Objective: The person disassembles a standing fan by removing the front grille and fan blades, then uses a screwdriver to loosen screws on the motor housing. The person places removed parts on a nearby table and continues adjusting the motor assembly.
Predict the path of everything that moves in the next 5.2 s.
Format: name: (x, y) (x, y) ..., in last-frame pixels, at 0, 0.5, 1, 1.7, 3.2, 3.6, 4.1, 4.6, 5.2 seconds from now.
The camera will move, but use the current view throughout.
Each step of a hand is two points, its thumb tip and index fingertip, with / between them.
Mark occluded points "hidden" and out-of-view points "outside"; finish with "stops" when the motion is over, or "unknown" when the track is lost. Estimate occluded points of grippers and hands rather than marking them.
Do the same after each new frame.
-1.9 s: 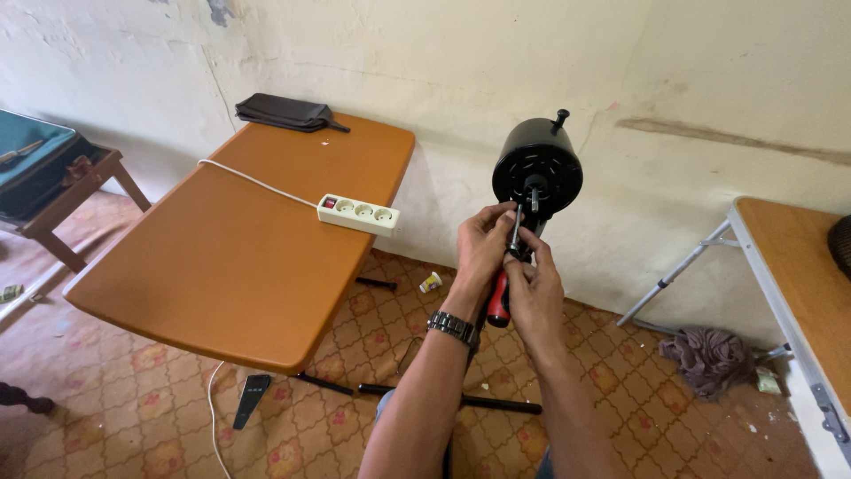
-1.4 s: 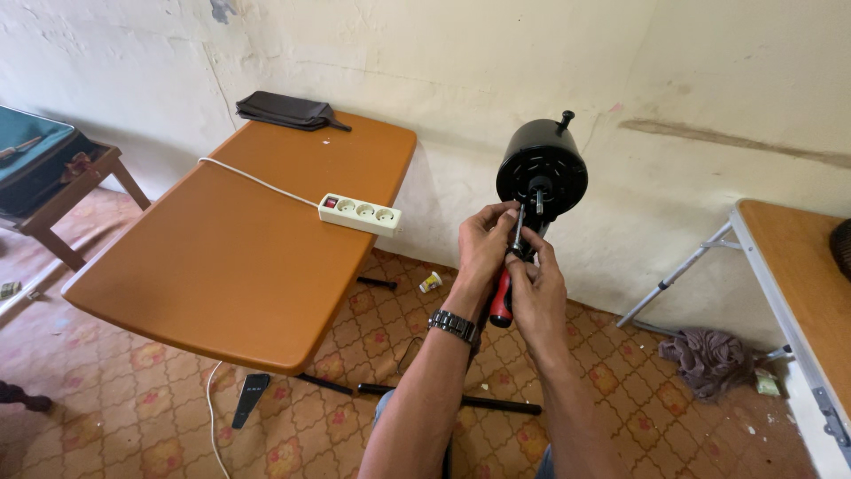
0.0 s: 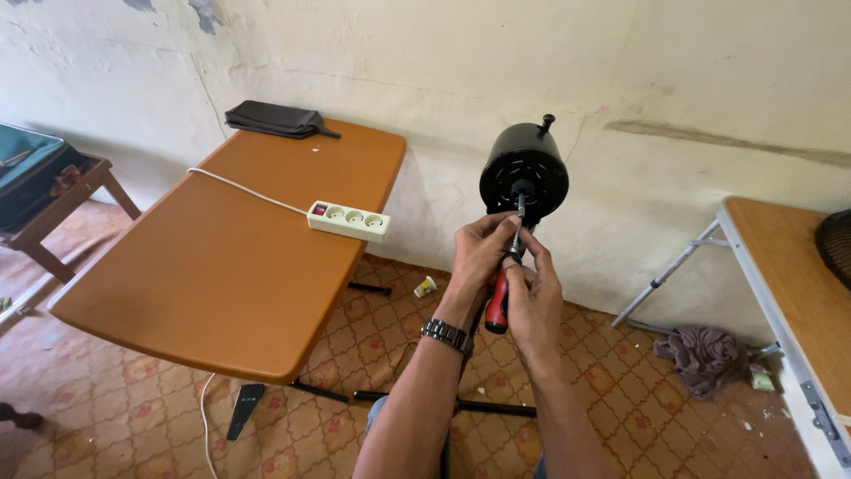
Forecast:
red and black screwdriver: (504, 279) (505, 276) (503, 273) (512, 261) (549, 251) stops
left hand: (513, 219)/(520, 219) (509, 217)/(513, 220) (505, 219)/(507, 223) (473, 201)/(481, 207) (507, 155)/(514, 141) stops
right hand: (511, 263)/(522, 231) (510, 261)/(513, 232) (507, 259)/(508, 233) (523, 252)/(503, 235) (543, 259)/(560, 229) (558, 253)/(577, 230) (568, 258)/(592, 233) (557, 263)/(583, 251) (568, 265)/(585, 251)

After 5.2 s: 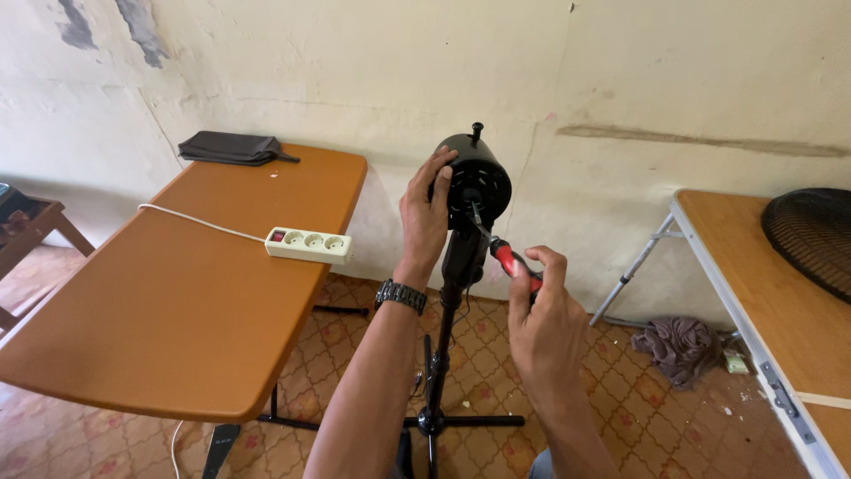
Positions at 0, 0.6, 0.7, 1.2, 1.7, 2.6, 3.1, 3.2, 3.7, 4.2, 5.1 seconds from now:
red and black screwdriver: (504, 254) (502, 256) (502, 254) (497, 265) (500, 264) (485, 263) stops
left hand: (447, 168)/(454, 153) (445, 169)/(452, 153) (444, 168)/(451, 154) (445, 168)/(452, 153) (446, 170)/(449, 149) (470, 230)/(474, 241) (467, 230)/(479, 239) (473, 228)/(479, 240) (468, 229)/(481, 238) (470, 228)/(479, 237) (466, 228)/(486, 234)
right hand: (519, 269)/(534, 254) (514, 277)/(533, 259) (509, 276)/(527, 259) (500, 288)/(518, 264) (500, 298)/(507, 278) (483, 312)/(470, 279) (476, 296)/(490, 264) (476, 297)/(483, 262) (474, 287)/(497, 258) stops

